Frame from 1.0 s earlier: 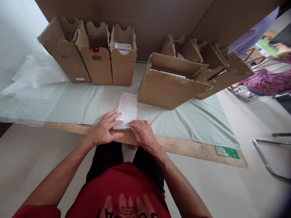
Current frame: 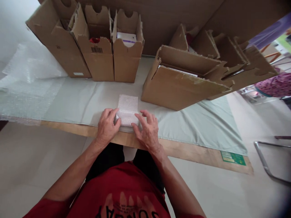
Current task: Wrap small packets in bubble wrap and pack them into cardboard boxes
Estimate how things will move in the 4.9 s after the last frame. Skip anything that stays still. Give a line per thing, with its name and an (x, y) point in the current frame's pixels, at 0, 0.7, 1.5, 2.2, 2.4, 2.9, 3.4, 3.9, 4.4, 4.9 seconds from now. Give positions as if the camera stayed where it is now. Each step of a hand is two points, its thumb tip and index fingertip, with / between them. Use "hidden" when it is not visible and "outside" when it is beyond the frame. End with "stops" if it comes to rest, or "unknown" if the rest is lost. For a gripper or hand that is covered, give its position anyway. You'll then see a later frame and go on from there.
small folded bubble wrap: (128, 114) (124, 130) (147, 143) (236, 64) (220, 73) (208, 77) hidden hidden hidden hidden
cardboard box with white carton: (180, 81) (180, 81) (180, 81) (180, 81) (180, 81) (180, 81) (180, 81) (180, 81) (184, 85) (168, 95)
left hand: (117, 117)/(119, 108) (122, 131)/(122, 122) (141, 145)/(143, 135) (142, 133)/(144, 130) (142, 134)/(144, 132) (141, 134)/(146, 133) (141, 134)/(145, 133) (141, 135)/(144, 134) (158, 95)/(146, 77) (145, 108)/(139, 91)
right hand: (132, 122)/(132, 114) (134, 129)/(128, 130) (155, 139)/(152, 134) (269, 53)/(270, 49) (238, 67)/(243, 58) (218, 75)/(213, 68) (209, 86)/(200, 88) (232, 79)/(227, 83) (194, 104)/(197, 93) (183, 112)/(185, 103)

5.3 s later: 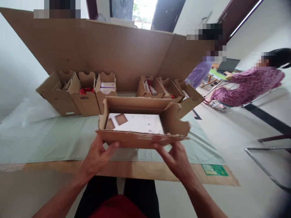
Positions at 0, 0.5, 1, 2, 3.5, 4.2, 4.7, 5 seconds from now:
cardboard box with white carton: (141, 125) (121, 127) (120, 125) (131, 98) (131, 94) stops
left hand: (118, 137)/(113, 124) (103, 144)/(97, 128) unknown
right hand: (153, 137)/(155, 134) (141, 141)/(144, 136) (138, 123)/(139, 110) (141, 118)/(137, 116) (121, 127)/(123, 126) (121, 128)/(121, 127) (121, 128)/(120, 129) (120, 129)/(119, 129)

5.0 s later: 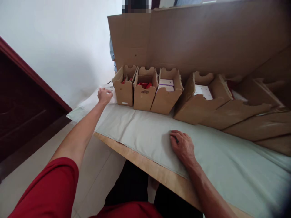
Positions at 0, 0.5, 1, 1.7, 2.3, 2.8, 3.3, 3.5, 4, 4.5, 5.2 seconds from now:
clear bubble wrap sheet: (107, 95) (139, 126) (173, 153) (168, 156) (183, 161) (179, 153) (170, 152) (187, 155) (246, 200) (199, 171) (167, 154)
clear bubble wrap sheet: hidden hidden (151, 153) (154, 155) (153, 152) (152, 146) (149, 146) (152, 145) (167, 155) (167, 155) hidden
left hand: (111, 94)/(111, 92) (136, 114)/(126, 115) (144, 131)/(139, 130) (162, 150)/(160, 149) (159, 149)/(149, 132) (148, 143)/(146, 133) (147, 144)/(146, 138) (146, 143)/(146, 137) (155, 141)/(155, 119) (175, 160)/(172, 157) (154, 143)/(150, 133)
right hand: (171, 136)/(168, 135) (147, 144)/(151, 123) (177, 143)/(175, 142) (168, 151)/(167, 155) (198, 163)/(195, 162) (205, 157)/(206, 155) (187, 157)/(186, 154) (208, 162)/(207, 164) (290, 208)/(287, 207) (260, 195)/(234, 170) (192, 161)/(191, 146)

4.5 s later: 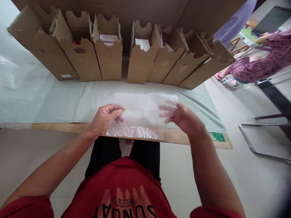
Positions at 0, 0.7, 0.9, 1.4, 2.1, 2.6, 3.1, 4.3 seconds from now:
clear bubble wrap sheet: (143, 112) (126, 112) (126, 111) (127, 112) (126, 113) (127, 115) (125, 114) (124, 113)
left hand: (125, 111)/(125, 111) (111, 107)/(107, 100) (109, 99)/(109, 95) (108, 105)/(107, 97) (107, 101)/(109, 96) (106, 97)/(105, 98) (105, 97)/(106, 99) (123, 130)/(126, 121)
right hand: (172, 109)/(164, 102) (145, 110)/(143, 99) (145, 109)/(145, 94) (145, 108)/(145, 102) (147, 104)/(144, 98) (145, 95)/(147, 99) (142, 98)/(141, 97) (142, 127)/(137, 121)

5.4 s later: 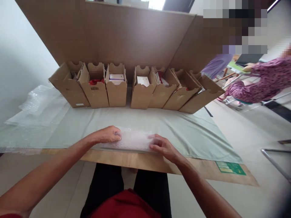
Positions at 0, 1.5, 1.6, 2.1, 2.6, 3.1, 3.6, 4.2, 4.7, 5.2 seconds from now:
cardboard box with purple-striped packets: (116, 85) (116, 85) (116, 85) (116, 85) (116, 85) (117, 87) (149, 117) (153, 107) (150, 112) (150, 112)
clear bubble wrap sheet: (132, 140) (131, 139) (132, 139) (130, 141) (112, 138) (84, 147) (108, 131) (128, 113) (127, 138) (159, 96)
left hand: (118, 137)/(116, 138) (115, 135)/(119, 132) (118, 134)/(121, 128) (124, 138)/(129, 125) (112, 140)/(113, 139) (85, 142)/(85, 141) (109, 134)/(106, 130) (131, 117)/(126, 115) (121, 135)/(116, 132) (116, 93)/(113, 69)
right hand: (150, 145)/(147, 139) (148, 137)/(146, 134) (146, 137)/(144, 131) (148, 140)/(146, 140) (143, 109)/(143, 106) (122, 93)/(120, 95) (183, 120)/(179, 113) (170, 119)/(170, 112) (150, 149)/(150, 152) (194, 99)/(214, 75)

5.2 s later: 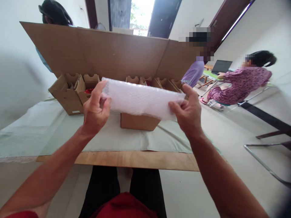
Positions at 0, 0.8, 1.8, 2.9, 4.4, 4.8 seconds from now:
cardboard box with purple-striped packets: (140, 119) (140, 119) (140, 119) (144, 101) (110, 116) (105, 116)
clear bubble wrap sheet: (142, 101) (143, 106) (142, 105) (144, 90) (109, 111) (105, 113)
left hand: (109, 99)/(106, 82) (137, 102)/(135, 103) unknown
right hand: (168, 102)/(179, 85) (157, 103)/(154, 105) (158, 102)/(155, 100) (164, 99)/(168, 87) (125, 102)/(126, 96) (123, 106)/(125, 99)

